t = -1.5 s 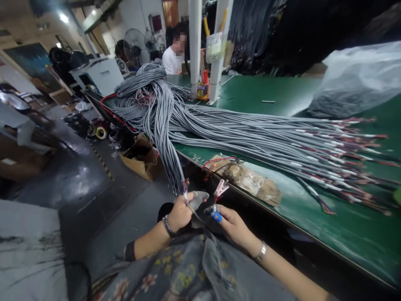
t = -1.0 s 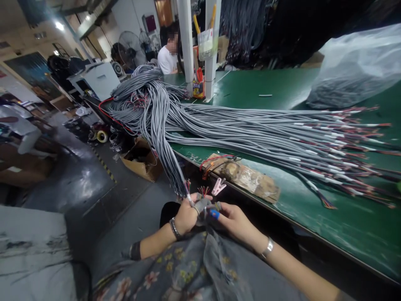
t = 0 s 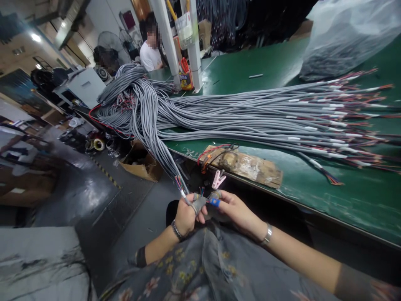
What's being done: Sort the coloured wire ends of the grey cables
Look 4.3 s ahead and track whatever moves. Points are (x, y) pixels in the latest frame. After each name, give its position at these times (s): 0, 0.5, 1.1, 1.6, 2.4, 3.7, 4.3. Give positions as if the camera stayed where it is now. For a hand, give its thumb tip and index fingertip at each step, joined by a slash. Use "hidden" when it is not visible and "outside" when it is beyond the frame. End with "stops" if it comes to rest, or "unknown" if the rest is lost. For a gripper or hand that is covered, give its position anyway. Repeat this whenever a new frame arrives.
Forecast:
grey cable with coloured wire ends: (187, 200) (190, 200) (191, 200) (191, 200) (189, 201) (193, 188) (192, 194)
left hand: (207, 196)/(206, 209) (211, 198)/(210, 211) (213, 201)/(209, 213) (212, 201)/(209, 213) (211, 203)/(207, 214) (213, 195)/(209, 201) (213, 202)/(209, 208)
right hand: (208, 199)/(213, 202) (210, 197)/(213, 201) (207, 196)/(211, 199) (207, 196)/(211, 199) (216, 189)/(213, 196) (224, 171)/(213, 181) (226, 171)/(216, 182)

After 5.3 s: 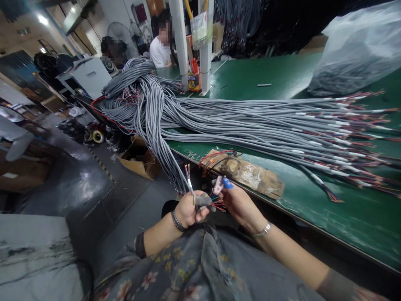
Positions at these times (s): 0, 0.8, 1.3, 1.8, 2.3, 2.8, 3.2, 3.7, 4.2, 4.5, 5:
grey cable with coloured wire ends: (192, 191) (194, 190) (193, 197) (192, 195) (192, 197) (192, 200) (195, 199) (197, 206) (194, 202) (200, 209) (190, 204)
left hand: (211, 197)/(206, 203) (212, 200)/(208, 203) (217, 206)/(210, 215) (215, 200)/(211, 207) (215, 202)/(211, 210) (214, 199)/(211, 209) (216, 200)/(212, 209) (218, 209)/(211, 216) (216, 205)/(212, 213) (223, 215)/(215, 220) (210, 204)/(209, 213)
right hand: (223, 179)/(216, 187) (226, 175)/(214, 184) (228, 179)/(216, 187) (228, 180)/(217, 191) (229, 178)/(215, 184) (222, 181)/(217, 189) (222, 179)/(213, 183) (214, 202)/(215, 205) (216, 207)/(217, 204) (211, 207)/(215, 210) (209, 201)/(213, 206)

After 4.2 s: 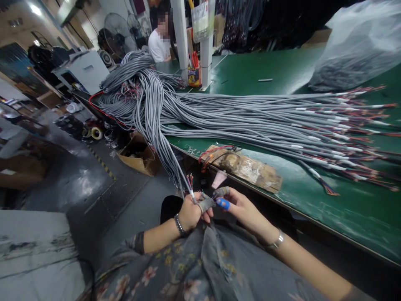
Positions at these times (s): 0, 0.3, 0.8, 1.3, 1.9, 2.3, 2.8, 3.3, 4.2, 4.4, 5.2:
grey cable with coloured wire ends: (193, 196) (200, 203) (189, 198) (189, 198) (189, 197) (187, 193) (191, 186) (192, 187) stops
left hand: (215, 198)/(211, 207) (222, 208)/(214, 213) (210, 197)/(208, 207) (211, 198)/(208, 208) (211, 197)/(209, 209) (208, 194)/(205, 202) (214, 193)/(210, 200) (216, 197)/(211, 203) (215, 192)/(212, 200) (215, 193)/(211, 201) (212, 190)/(210, 198)
right hand: (215, 200)/(216, 198) (211, 200)/(214, 203) (209, 195)/(212, 200) (208, 194)/(210, 198) (208, 195)/(211, 199) (226, 183)/(220, 193) (227, 174)/(215, 184) (227, 171)/(215, 182) (223, 175)/(211, 179) (228, 171)/(213, 180) (222, 174)/(216, 181)

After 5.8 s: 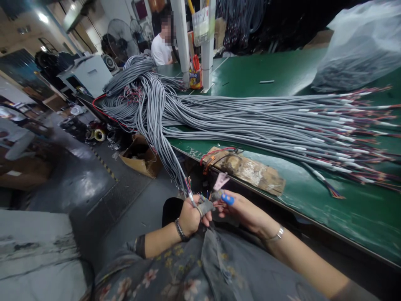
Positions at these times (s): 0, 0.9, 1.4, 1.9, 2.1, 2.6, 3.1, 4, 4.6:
grey cable with coloured wire ends: (191, 198) (195, 193) (199, 189) (195, 192) (190, 197) (193, 201) (191, 199) stops
left hand: (213, 200)/(209, 209) (219, 200)/(214, 208) (224, 198)/(216, 205) (219, 200)/(213, 207) (212, 199)/(207, 207) (216, 206)/(211, 212) (215, 203)/(211, 213) (210, 200)/(207, 209) (209, 197)/(206, 207)
right hand: (221, 195)/(215, 199) (224, 177)/(217, 185) (227, 175)/(217, 184) (228, 178)/(217, 189) (224, 199)/(215, 199) (218, 195)/(219, 200) (210, 200)/(213, 204) (209, 199)/(209, 201) unknown

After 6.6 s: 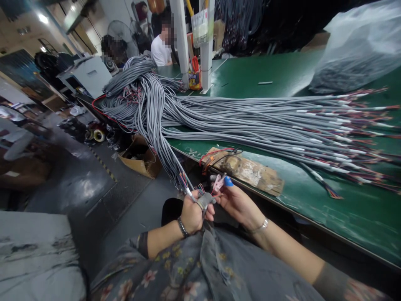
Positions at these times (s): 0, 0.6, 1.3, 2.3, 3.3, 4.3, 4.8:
left hand: (212, 192)/(208, 200) (210, 194)/(207, 203) (211, 199)/(208, 207) (207, 196)/(207, 205) (218, 195)/(215, 204) (212, 196)/(212, 205) (218, 194)/(216, 204)
right hand: (221, 177)/(217, 184) (225, 184)/(214, 192) (214, 202)/(214, 202) (215, 200)/(216, 204) (228, 176)/(216, 187) (226, 184)/(219, 193) (225, 176)/(217, 184)

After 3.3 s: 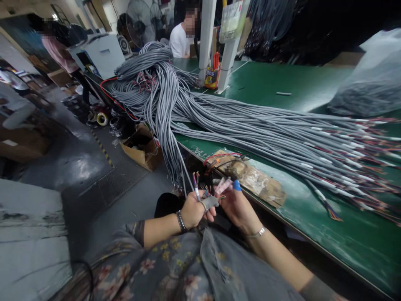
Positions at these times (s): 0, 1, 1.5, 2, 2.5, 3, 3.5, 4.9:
grey cable with coloured wire ends: (197, 194) (190, 196) (197, 193) (193, 195) (197, 194) (194, 198) (197, 201) (207, 204)
left hand: (219, 196)/(213, 204) (212, 196)/(210, 205) (219, 196)/(214, 204) (215, 197)/(210, 204) (215, 193)/(209, 199) (215, 196)/(208, 201) (212, 198)/(217, 206) (215, 205)/(212, 213)
right hand: (232, 179)/(217, 188) (229, 187)/(219, 195) (230, 179)/(219, 185) (236, 178)/(217, 186) (228, 181)/(220, 184) (233, 183)/(220, 186) (228, 199)/(224, 199) (215, 203)/(217, 206)

